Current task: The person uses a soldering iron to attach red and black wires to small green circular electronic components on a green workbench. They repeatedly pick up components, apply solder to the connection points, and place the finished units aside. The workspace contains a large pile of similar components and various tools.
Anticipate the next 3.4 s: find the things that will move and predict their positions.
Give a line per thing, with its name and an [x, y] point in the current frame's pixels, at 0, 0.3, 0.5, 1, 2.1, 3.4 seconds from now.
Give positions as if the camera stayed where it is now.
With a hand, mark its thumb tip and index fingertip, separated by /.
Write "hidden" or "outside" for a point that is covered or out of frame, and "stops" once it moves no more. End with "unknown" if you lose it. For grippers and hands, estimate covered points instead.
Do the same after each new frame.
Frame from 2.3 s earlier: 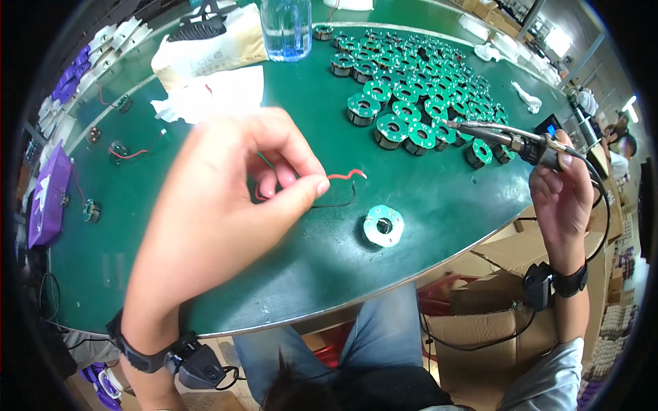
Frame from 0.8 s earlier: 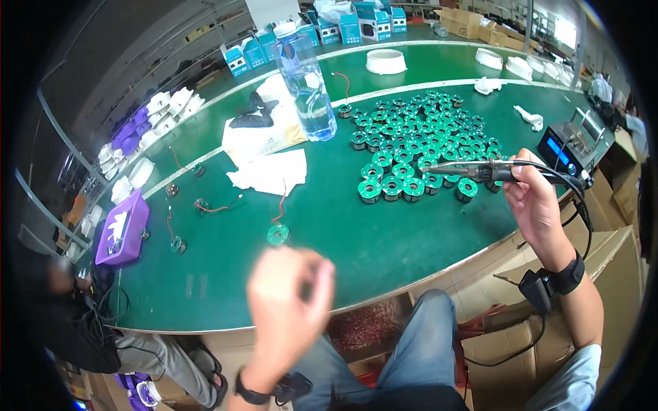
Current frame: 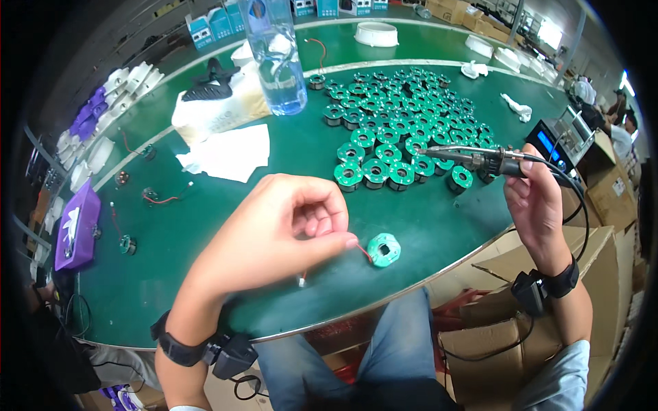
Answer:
soldering iron: [496, 161] [477, 206] [462, 224] [456, 228] [458, 251] hidden
red and black wire lead: [356, 246] [337, 214] [341, 211] [349, 213] [327, 242] [324, 246]
left hand: [346, 234]/[340, 233] [328, 213]/[326, 214] [327, 209]/[328, 209] [334, 207]/[330, 209] [316, 241]/[300, 236] [316, 241]/[297, 247]
right hand: [527, 161]/[531, 168] [518, 191]/[513, 187] [499, 207]/[496, 200] [492, 210]/[494, 203] [494, 240]/[501, 226] unknown

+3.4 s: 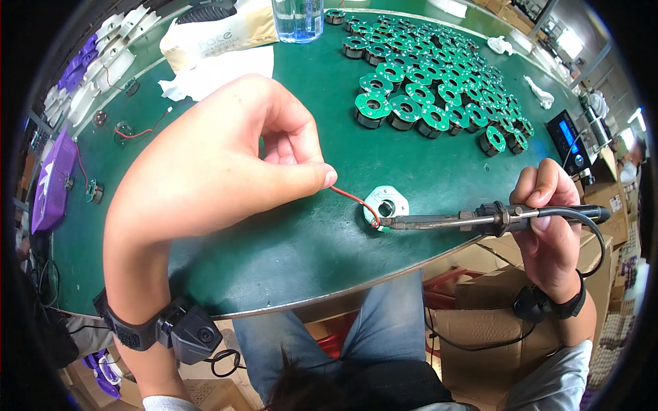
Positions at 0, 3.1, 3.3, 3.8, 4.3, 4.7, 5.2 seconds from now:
soldering iron: hidden hidden [496, 218] [512, 190] [493, 218] [489, 223] [490, 223]
red and black wire lead: [335, 189] [334, 188] [335, 188] [328, 200] [310, 200] stops
left hand: [325, 181]/[298, 188] [325, 180]/[297, 183] [325, 180]/[294, 184] [318, 190]/[295, 191] [304, 196]/[286, 196] [297, 196]/[282, 191] [297, 193]/[284, 193]

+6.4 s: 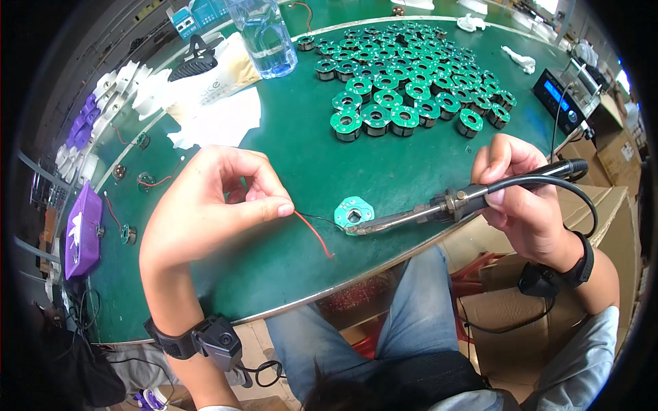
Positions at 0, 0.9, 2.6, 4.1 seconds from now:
soldering iron: [463, 201] [490, 142] [603, 165] [583, 157]
red and black wire lead: [299, 216] [323, 244] hidden hidden
copper coil component with red wire: [397, 11] [397, 11] [434, 18] [218, 107]
left hand: [291, 210]/[279, 211] [311, 240]/[303, 239] outside/[442, 8] [182, 313]/[179, 308]
right hand: [492, 190]/[497, 182] [524, 131]/[527, 138] [617, 175]/[618, 179] [584, 158]/[580, 149]

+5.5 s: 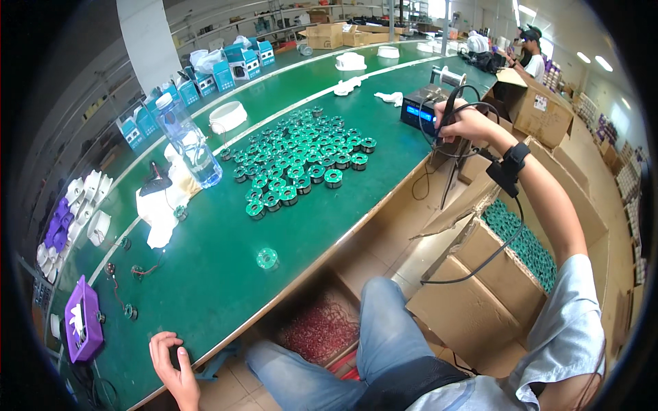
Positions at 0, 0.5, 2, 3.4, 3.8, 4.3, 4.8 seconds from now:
soldering iron: [443, 125] [453, 142] [387, 194] [391, 180] [384, 181] [383, 177] [384, 174]
left hand: [182, 351]/[178, 349] [180, 351]/[177, 349] [173, 342]/[176, 343] [214, 286]/[203, 286] [207, 157]/[206, 157] [170, 202]/[178, 196] [159, 220]/[159, 216]
right hand: [445, 138]/[446, 132] [457, 149]/[451, 144] [399, 164]/[388, 174] [404, 157]/[397, 163] [400, 158]/[397, 166] [396, 156]/[398, 166] [400, 155]/[393, 161]

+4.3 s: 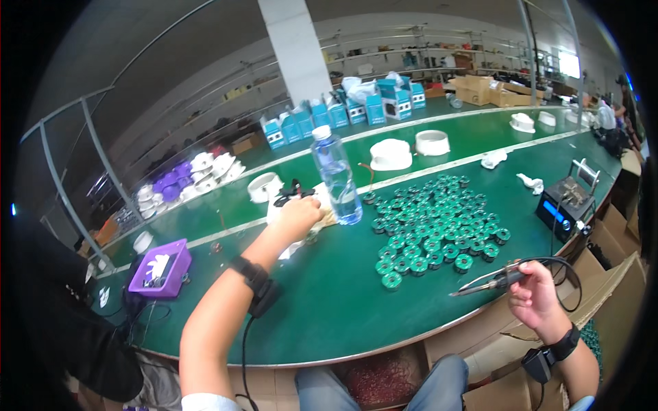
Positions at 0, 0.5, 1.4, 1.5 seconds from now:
soldering iron: [506, 277] [508, 272] [518, 263] [517, 264]
copper coil component with red wire: [311, 237] [305, 236] [265, 285] [265, 285]
left hand: [304, 221]/[314, 219] [287, 231]/[288, 228] [232, 274]/[230, 273] [227, 275]/[227, 273]
right hand: [524, 261]/[522, 271] [527, 259]/[520, 263] [533, 252]/[527, 256] [532, 252]/[527, 256]

